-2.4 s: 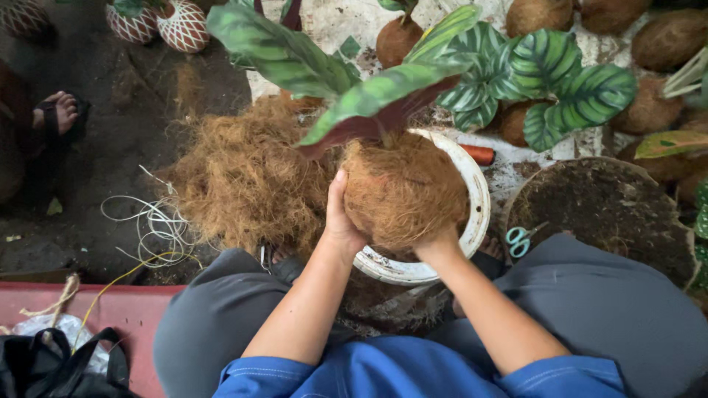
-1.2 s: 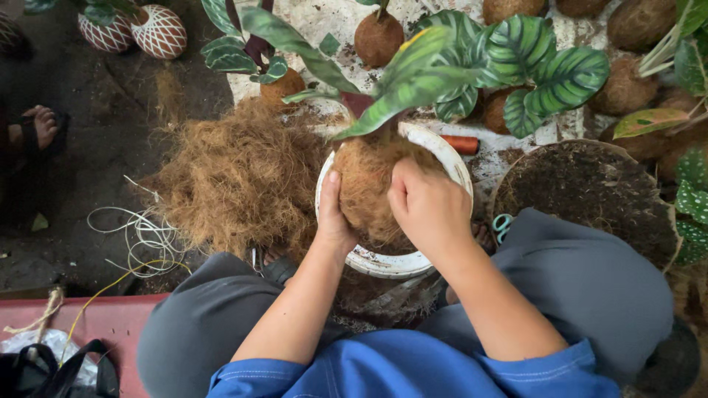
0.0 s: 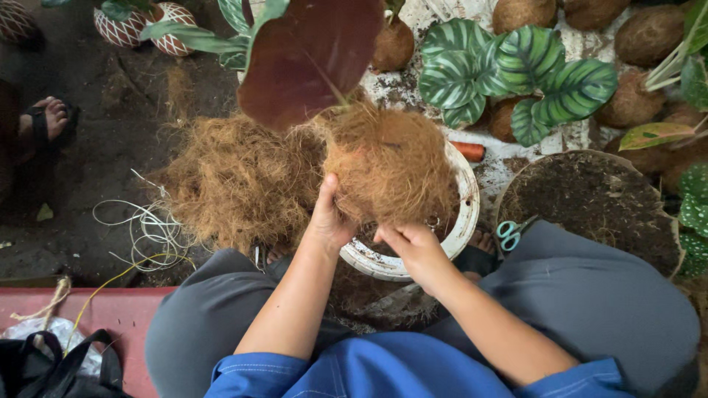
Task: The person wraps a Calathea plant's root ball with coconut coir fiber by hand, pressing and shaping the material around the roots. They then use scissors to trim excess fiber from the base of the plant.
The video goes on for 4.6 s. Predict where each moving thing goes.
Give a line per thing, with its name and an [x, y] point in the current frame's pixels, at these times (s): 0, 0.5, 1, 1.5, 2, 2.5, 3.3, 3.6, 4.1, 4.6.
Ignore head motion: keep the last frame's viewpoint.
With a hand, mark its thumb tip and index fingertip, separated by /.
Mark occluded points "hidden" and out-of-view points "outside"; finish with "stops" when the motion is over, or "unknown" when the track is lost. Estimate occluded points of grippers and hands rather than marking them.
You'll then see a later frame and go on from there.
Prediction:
Calathea plant with coir-wrapped root ball: [387, 160] [394, 189] [400, 190] [385, 166] [381, 159] [392, 183] [400, 190] [393, 198] [390, 196] [392, 188]
left hand: [329, 177]/[360, 161] [332, 190]/[371, 175] [363, 196]/[369, 165] [348, 184]/[340, 153] [322, 175]/[351, 158] [334, 188]/[365, 170] [375, 200]/[363, 165] [381, 216]/[370, 172] [360, 209]/[356, 178] [378, 200]/[363, 155]
right hand: [384, 234]/[379, 241] [455, 172]/[455, 166] [439, 161]/[443, 176] [377, 232]/[358, 243] [373, 235]/[363, 245] [427, 190]/[420, 180] [437, 143]/[428, 139] [418, 152]/[411, 154] [475, 124]/[466, 136] [441, 156]/[427, 161]

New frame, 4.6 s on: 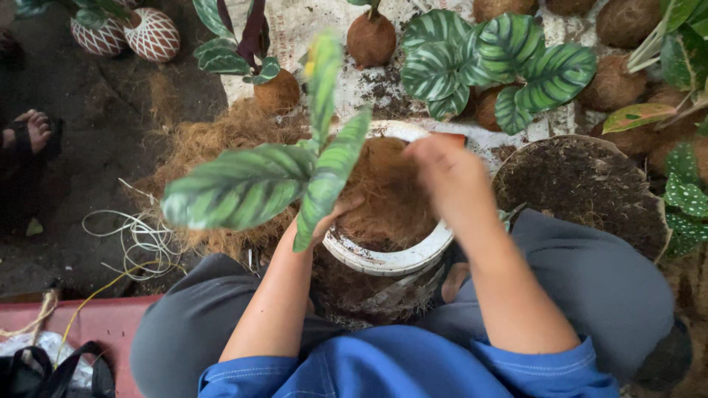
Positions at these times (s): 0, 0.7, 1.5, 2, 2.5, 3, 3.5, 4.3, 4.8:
Calathea plant with coir-wrapped root ball: [376, 188] [377, 195] [361, 159] [375, 195] [367, 191] [365, 183] [357, 188] [366, 175] [374, 200]
left hand: [362, 200]/[345, 156] [365, 215]/[352, 165] [312, 172]/[324, 163] [339, 201]/[343, 176] [348, 180]/[342, 162] [364, 191]/[332, 166] [363, 190]/[347, 155] [364, 176]/[352, 171] [334, 213]/[334, 172]
right hand: [419, 154]/[406, 159] [434, 154]/[423, 168] [359, 227]/[353, 232] [443, 152]/[442, 158] [389, 183]/[396, 189] [396, 155]/[396, 150] [379, 175]/[385, 179] [370, 235]/[372, 248] [424, 191]/[429, 187]

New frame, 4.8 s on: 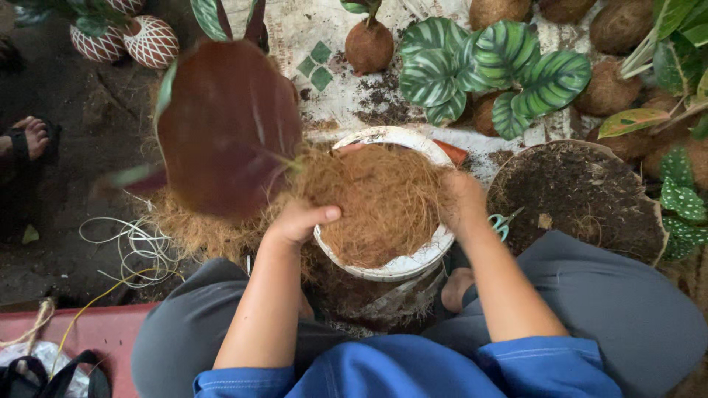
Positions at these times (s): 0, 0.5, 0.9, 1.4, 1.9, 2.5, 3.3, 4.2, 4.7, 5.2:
Calathea plant with coir-wrapped root ball: [374, 199] [372, 202] [371, 194] [366, 192] [360, 191] [349, 179] [371, 209] [360, 194] [360, 192] [347, 173]
left hand: [334, 211]/[334, 171] [360, 222]/[330, 144] [363, 201]/[360, 155] [342, 192]/[333, 152] [359, 193]/[346, 160] [337, 175]/[327, 136] [365, 229]/[375, 178] [371, 191]/[371, 174] [328, 165]/[323, 162] [330, 166]/[325, 165]
right hand: [424, 190]/[429, 186] [423, 161]/[424, 179] [390, 173]/[402, 172] [373, 184]/[382, 156] [389, 181]/[396, 170] [371, 255]/[368, 270] [444, 146]/[452, 168] [376, 191]/[382, 182] [377, 190]/[377, 170] [384, 224]/[384, 233]

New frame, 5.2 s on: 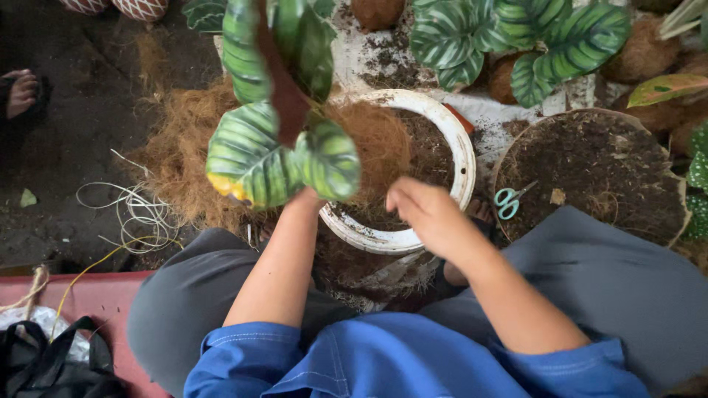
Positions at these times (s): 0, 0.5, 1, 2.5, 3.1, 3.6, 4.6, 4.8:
Calathea plant with coir-wrapped root ball: [354, 149] [356, 151] [376, 201] [362, 176] [355, 152] [359, 185] [366, 188] [371, 178]
left hand: [337, 141]/[332, 140] [322, 147]/[335, 127] [336, 209]/[377, 162] [332, 141]/[325, 127] [322, 142]/[320, 116] [326, 172]/[351, 128] [345, 167]/[358, 134] [333, 148]/[336, 128]
right hand: [393, 202]/[391, 211] [382, 214]/[384, 223] [430, 158]/[440, 161] [377, 147]/[377, 143] [368, 213]/[369, 230] [401, 193]/[404, 175] [409, 158]/[407, 157] [389, 145]/[393, 128]

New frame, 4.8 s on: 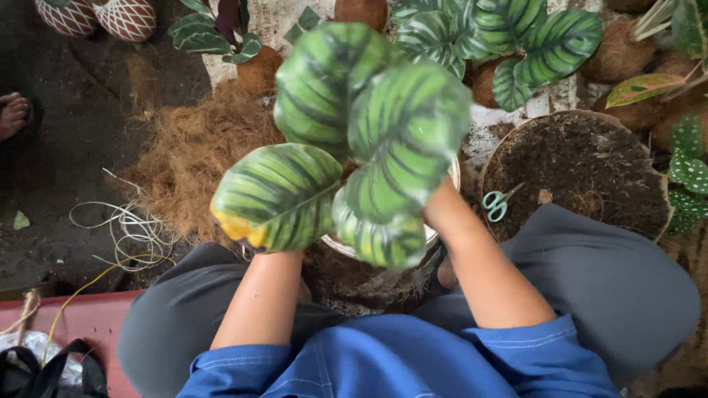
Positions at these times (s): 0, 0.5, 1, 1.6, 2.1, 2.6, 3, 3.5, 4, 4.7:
Calathea plant with coir-wrapped root ball: [360, 182] [349, 168] [341, 156] [352, 205] [358, 191] [359, 178] [355, 178] [347, 175] [343, 157] [354, 199]
left hand: [320, 154]/[323, 134] [306, 143]/[304, 129] [303, 147]/[305, 126] [327, 208]/[361, 164] [348, 199]/[372, 160] [309, 154]/[318, 127] [309, 155]/[320, 126] [321, 156]/[324, 122] [299, 150]/[315, 124] [288, 161]/[284, 117]
right hand: [374, 148]/[378, 132] [376, 200]/[370, 195] [353, 232]/[352, 240] [413, 159]/[415, 154] [401, 165]/[400, 175] [377, 148]/[379, 146] [375, 156]/[374, 148] [381, 186]/[381, 184] [368, 233]/[363, 241] [414, 150]/[414, 160]

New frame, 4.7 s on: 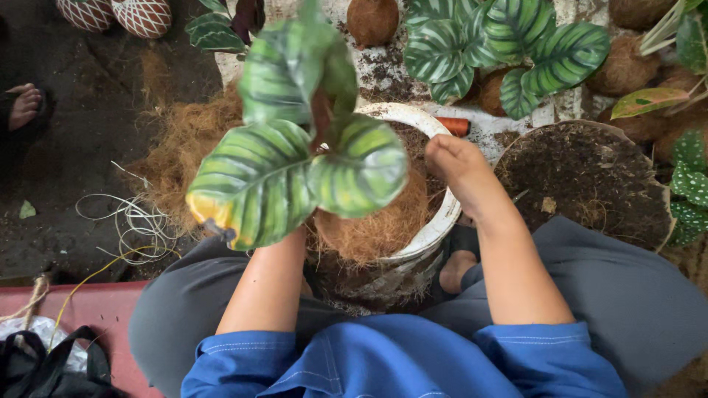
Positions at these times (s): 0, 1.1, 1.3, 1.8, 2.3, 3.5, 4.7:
Calathea plant with coir-wrapped root ball: [365, 197] [372, 160] [372, 160] [358, 171] [370, 160] [365, 157] [372, 181]
left hand: [303, 157]/[299, 114] [378, 178]/[331, 143] [361, 170]/[324, 143] [363, 186]/[360, 149] [360, 153]/[345, 131] [338, 133]/[338, 125] [369, 183]/[374, 137]
right hand: [425, 152]/[424, 162] [391, 136]/[397, 114] [392, 138]/[396, 115] [383, 155]/[380, 138] [387, 203]/[385, 208] [375, 221]/[371, 230] [412, 150]/[414, 151]

